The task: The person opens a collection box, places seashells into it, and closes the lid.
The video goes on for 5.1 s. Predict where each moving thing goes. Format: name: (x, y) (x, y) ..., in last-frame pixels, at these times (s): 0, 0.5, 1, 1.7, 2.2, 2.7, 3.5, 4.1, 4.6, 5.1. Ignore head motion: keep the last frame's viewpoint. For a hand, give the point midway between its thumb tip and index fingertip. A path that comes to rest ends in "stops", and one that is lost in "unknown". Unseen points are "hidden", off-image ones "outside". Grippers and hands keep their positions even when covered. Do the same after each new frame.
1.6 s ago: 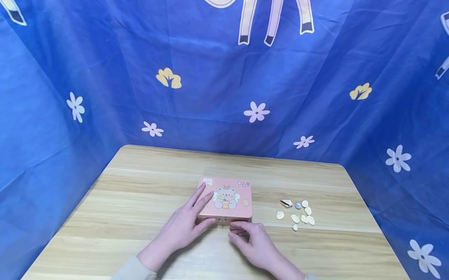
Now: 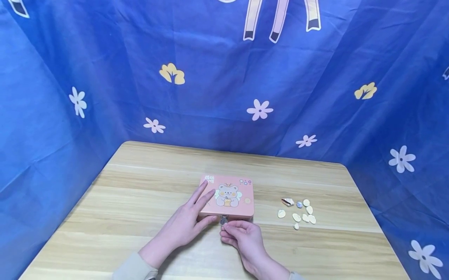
pink tin box with hinged lid: (227, 198) (226, 197) (226, 196) (228, 195) (227, 195) (226, 194) (226, 194) (225, 191) (227, 189) (227, 188)
left hand: (203, 204) (203, 204) (203, 202) (202, 196) (200, 192) (197, 183) (193, 170) (193, 164) stops
right hand: (213, 227) (208, 226) (208, 225) (212, 217) (213, 212) (215, 201) (218, 184) (219, 175) (233, 175) (241, 175)

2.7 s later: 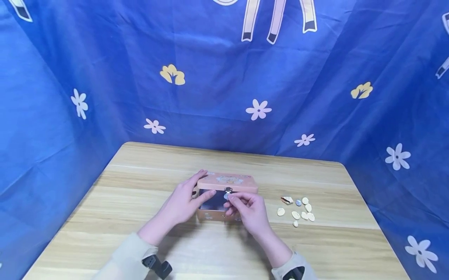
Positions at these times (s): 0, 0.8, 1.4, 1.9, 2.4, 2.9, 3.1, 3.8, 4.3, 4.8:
pink tin box with hinged lid: (226, 192) (226, 192) (225, 189) (227, 187) (227, 186) (227, 185) stops
left hand: (198, 181) (194, 168) (193, 163) (194, 161) (196, 162) stops
right hand: (216, 199) (218, 182) (219, 173) (232, 173) (241, 173) (238, 174) (238, 173) (236, 170) stops

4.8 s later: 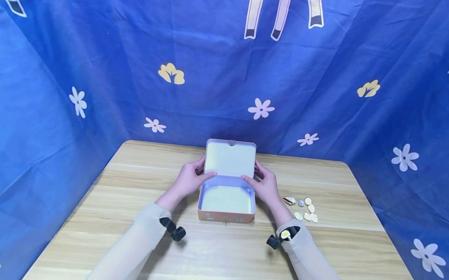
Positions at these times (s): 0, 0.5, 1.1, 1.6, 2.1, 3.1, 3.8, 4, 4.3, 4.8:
left hand: (200, 163) (200, 164) (199, 166) (199, 167) (198, 167) (198, 167) (195, 168) (195, 172) (195, 180) (196, 199)
right hand: (237, 167) (237, 168) (237, 170) (236, 170) (236, 170) (236, 171) (241, 174) (244, 175) (250, 180) (264, 191)

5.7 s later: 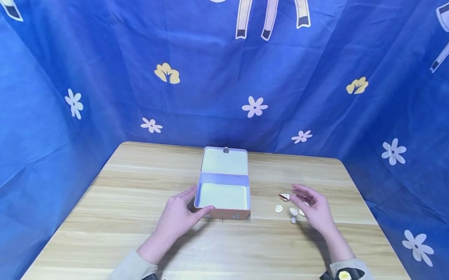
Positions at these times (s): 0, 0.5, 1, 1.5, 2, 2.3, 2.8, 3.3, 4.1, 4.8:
brown and white conch shell: (284, 197) (284, 197) (284, 197) (285, 196) (286, 194) (287, 190) (280, 184) (266, 180) (237, 180) (218, 186)
right hand: (281, 193) (281, 195) (275, 196) (274, 198) (273, 196) (272, 192) (266, 187) (252, 181) (222, 183) (205, 189)

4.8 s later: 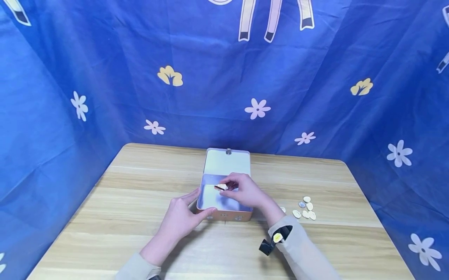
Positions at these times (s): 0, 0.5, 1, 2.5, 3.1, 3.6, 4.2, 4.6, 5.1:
brown and white conch shell: (221, 187) (216, 189) (213, 199) stops
small round white shell: (283, 209) (283, 209) (283, 209) (283, 209) (283, 209) (283, 209) (281, 201) (272, 193) (257, 185)
right hand: (207, 190) (203, 193) (207, 194) (269, 193) (270, 209) (268, 211) (268, 203) (259, 195) (243, 186)

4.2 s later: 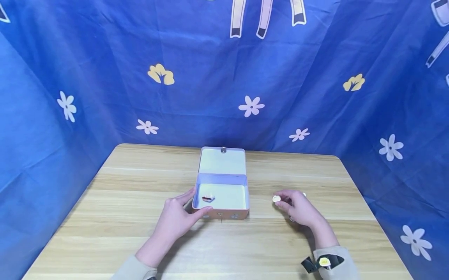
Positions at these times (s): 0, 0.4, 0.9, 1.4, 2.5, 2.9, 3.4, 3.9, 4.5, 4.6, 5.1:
small round white shell: (276, 198) (267, 191) (252, 182) (238, 180) (217, 187) (216, 188) (220, 198) stops
right hand: (263, 201) (254, 192) (238, 184) (224, 182) (203, 189) (203, 189) (213, 186) (239, 180) (269, 178) (273, 179) (288, 189)

